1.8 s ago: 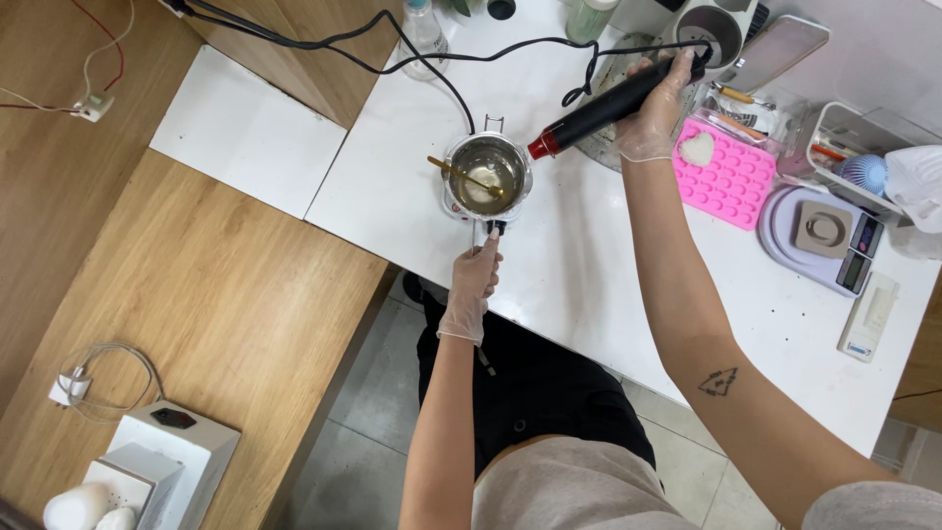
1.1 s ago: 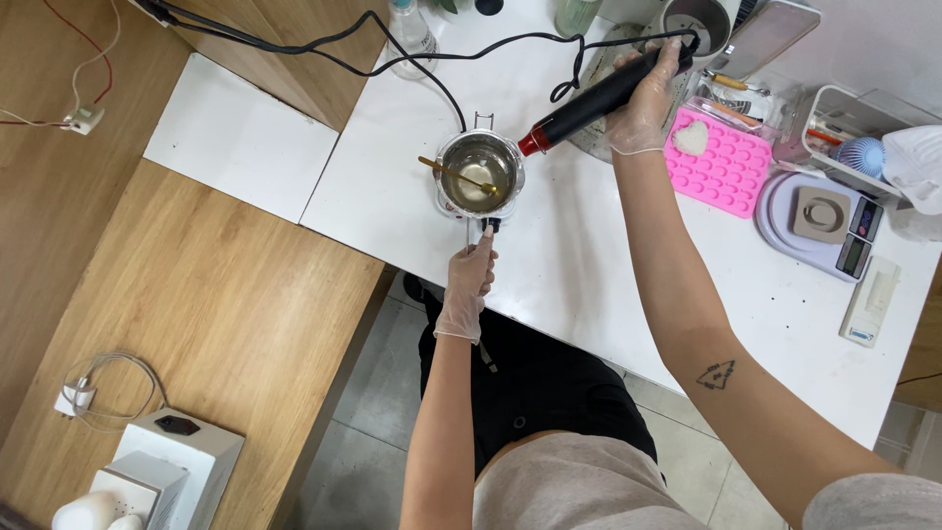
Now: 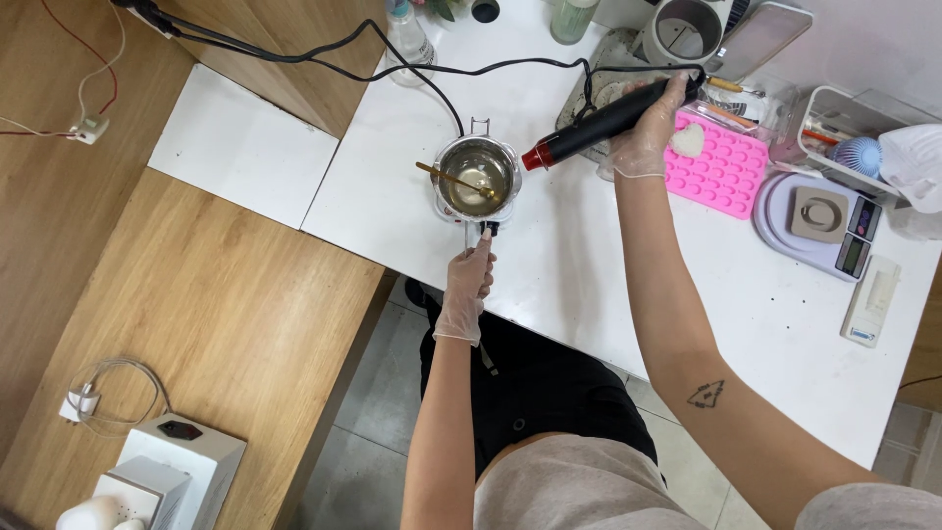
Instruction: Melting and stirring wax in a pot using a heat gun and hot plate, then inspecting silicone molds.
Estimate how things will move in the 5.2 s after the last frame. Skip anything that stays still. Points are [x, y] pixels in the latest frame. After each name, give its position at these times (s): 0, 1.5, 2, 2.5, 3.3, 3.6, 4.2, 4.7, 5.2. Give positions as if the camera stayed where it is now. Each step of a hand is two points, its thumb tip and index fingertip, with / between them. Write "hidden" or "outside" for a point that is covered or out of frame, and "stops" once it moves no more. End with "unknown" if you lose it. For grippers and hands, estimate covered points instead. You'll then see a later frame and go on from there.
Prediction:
black heat gun with red nozzle: [609, 121] [605, 192] [607, 194] [604, 195] stops
left hand: [489, 231]/[491, 258] [483, 226]/[483, 253] [481, 225]/[480, 254] [480, 224]/[479, 254] [475, 243]/[456, 232] [474, 240]/[460, 233] [475, 236]/[444, 205] [474, 240]/[442, 208] [413, 244]/[384, 214]
right hand: [686, 68]/[656, 81] [691, 189]/[654, 180] [692, 191]/[658, 182] [690, 189]/[655, 183] [686, 194]/[646, 175] [684, 193]/[639, 173] stops

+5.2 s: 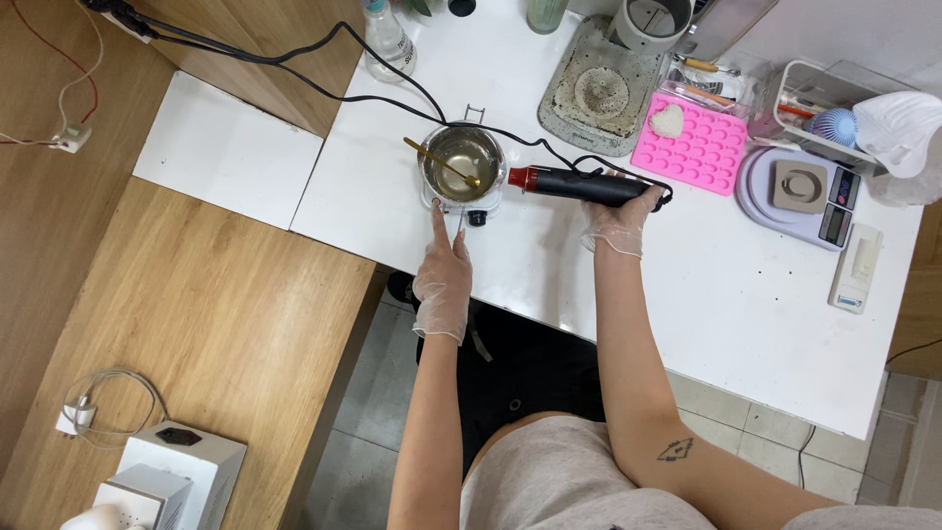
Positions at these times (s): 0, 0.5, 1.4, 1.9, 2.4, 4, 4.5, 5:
left hand: [405, 249]/[375, 221] [464, 243]/[432, 212] stops
right hand: [670, 186]/[626, 173] [667, 187]/[623, 174] [672, 196]/[627, 184] [669, 196]/[625, 183] [667, 198]/[622, 183] [677, 178]/[636, 157] [679, 167]/[640, 154] [674, 179]/[632, 172]

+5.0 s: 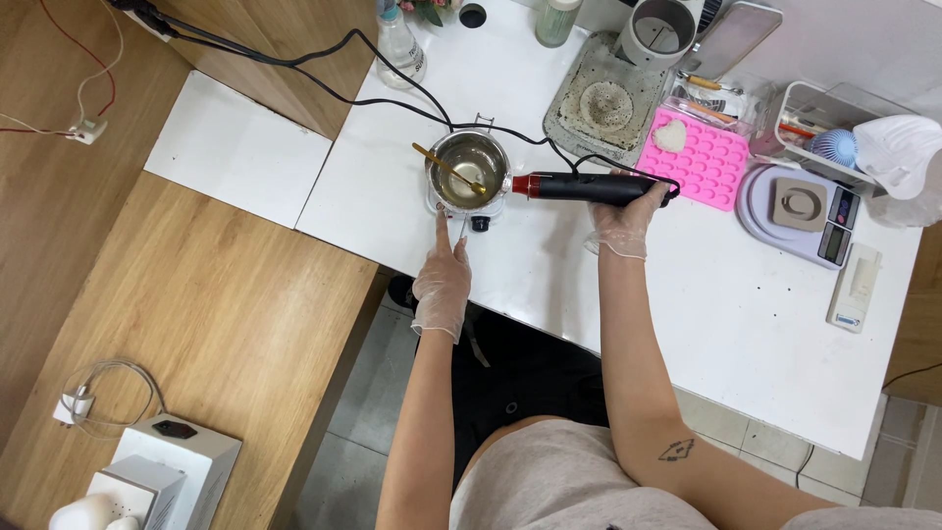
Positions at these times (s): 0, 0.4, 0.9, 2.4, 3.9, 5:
black heat gun with red nozzle: [593, 187] [592, 192] [594, 196] [588, 189] [581, 197] [580, 205]
left hand: [464, 241]/[437, 212] [464, 242]/[437, 214] [463, 243]/[436, 213] [462, 246]/[437, 223] [478, 246]/[459, 261] [479, 246]/[461, 263]
right hand: [676, 180]/[635, 172] [675, 187]/[632, 177] [677, 192]/[634, 184] [669, 185]/[636, 171] [662, 193]/[628, 182] [659, 202]/[623, 192]

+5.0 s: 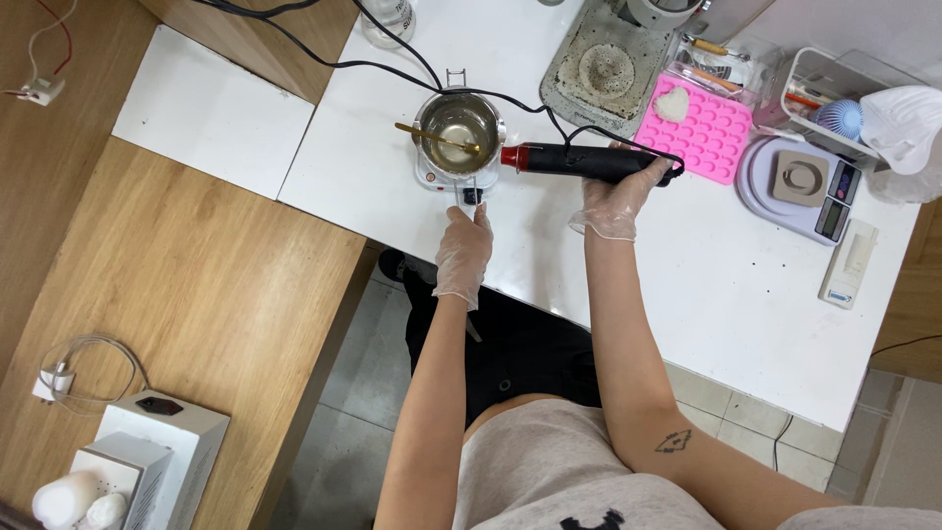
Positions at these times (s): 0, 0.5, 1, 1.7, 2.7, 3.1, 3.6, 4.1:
black heat gun with red nozzle: [590, 162] [591, 162] [589, 155] [596, 126] [599, 98] [584, 133] [588, 164] [424, 252]
steel melting pot with wire handle: [459, 132] [459, 134] [458, 135] [458, 134] [462, 133] [466, 134] [476, 126] [479, 124]
left hand: [481, 206]/[462, 224] [481, 207]/[463, 225] [480, 208]/[461, 226] [476, 209]/[457, 227] [474, 212]/[458, 233] [477, 209]/[462, 230] [481, 221]/[472, 227] [456, 225]/[477, 219]
right hand: [676, 160]/[637, 148] [677, 162]/[637, 148] [678, 154]/[640, 137] [682, 121]/[642, 100] [685, 73]/[650, 64] [631, 95]/[616, 90] [579, 176]/[586, 152] [403, 317]/[384, 302]

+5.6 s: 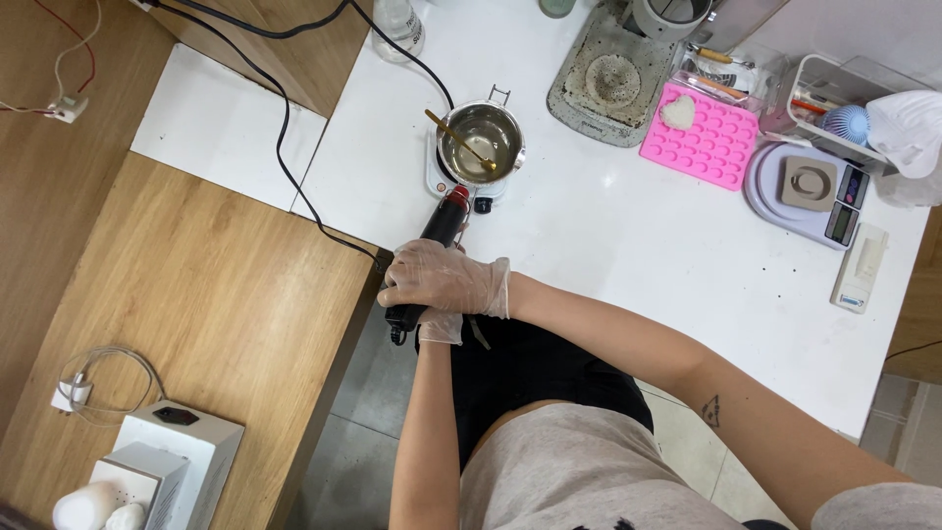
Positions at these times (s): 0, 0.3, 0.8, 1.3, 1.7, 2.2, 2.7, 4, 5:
black heat gun with red nozzle: [428, 258] [429, 258] [427, 258] [430, 256] [421, 254] [421, 252] [420, 247] [402, 239] [392, 219]
left hand: [455, 282]/[440, 257] [453, 289]/[443, 261] [452, 291]/[447, 260] [451, 288]/[457, 259] [451, 285]/[456, 254] [452, 279]/[466, 246] [455, 298]/[465, 262] [455, 305]/[461, 266] [452, 280]/[461, 254]
right hand: [404, 302]/[385, 301] [402, 295]/[386, 298] [403, 296]/[385, 298] [404, 289]/[389, 296] [400, 295]/[380, 294] [410, 313]/[380, 291] [406, 309]/[374, 285] [386, 298]/[357, 272] [362, 276]/[340, 245]

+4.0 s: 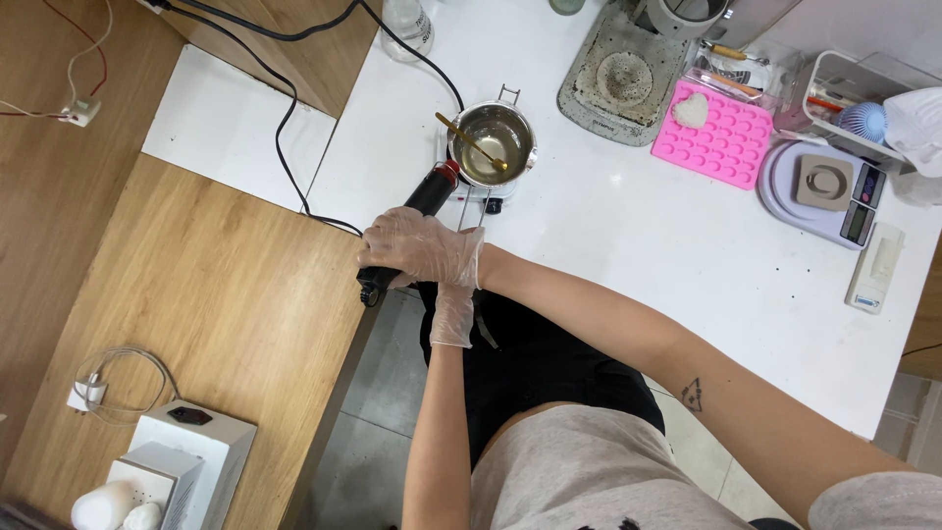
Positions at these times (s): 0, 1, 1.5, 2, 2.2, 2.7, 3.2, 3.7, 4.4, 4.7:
black heat gun with red nozzle: [409, 228] [399, 208] [413, 244] [433, 259] [435, 259] [436, 255] [433, 251] [431, 247] [416, 245] [418, 241]
left hand: [463, 294]/[469, 256] [460, 269]/[469, 243] [475, 257]/[461, 225] [401, 211]/[410, 188] [383, 199]/[405, 188] [420, 215]/[397, 182] [425, 222]/[405, 185] [429, 218]/[404, 184] [410, 219]/[405, 188] [424, 223]/[408, 189]
right hand: [394, 287]/[364, 262] [369, 265]/[347, 234] [392, 297]/[364, 274] [411, 318]/[383, 300] [413, 312]/[381, 300] [411, 306]/[385, 296] [410, 309]/[387, 288] [405, 304]/[383, 287] [388, 278]/[371, 279] [390, 273]/[373, 275]

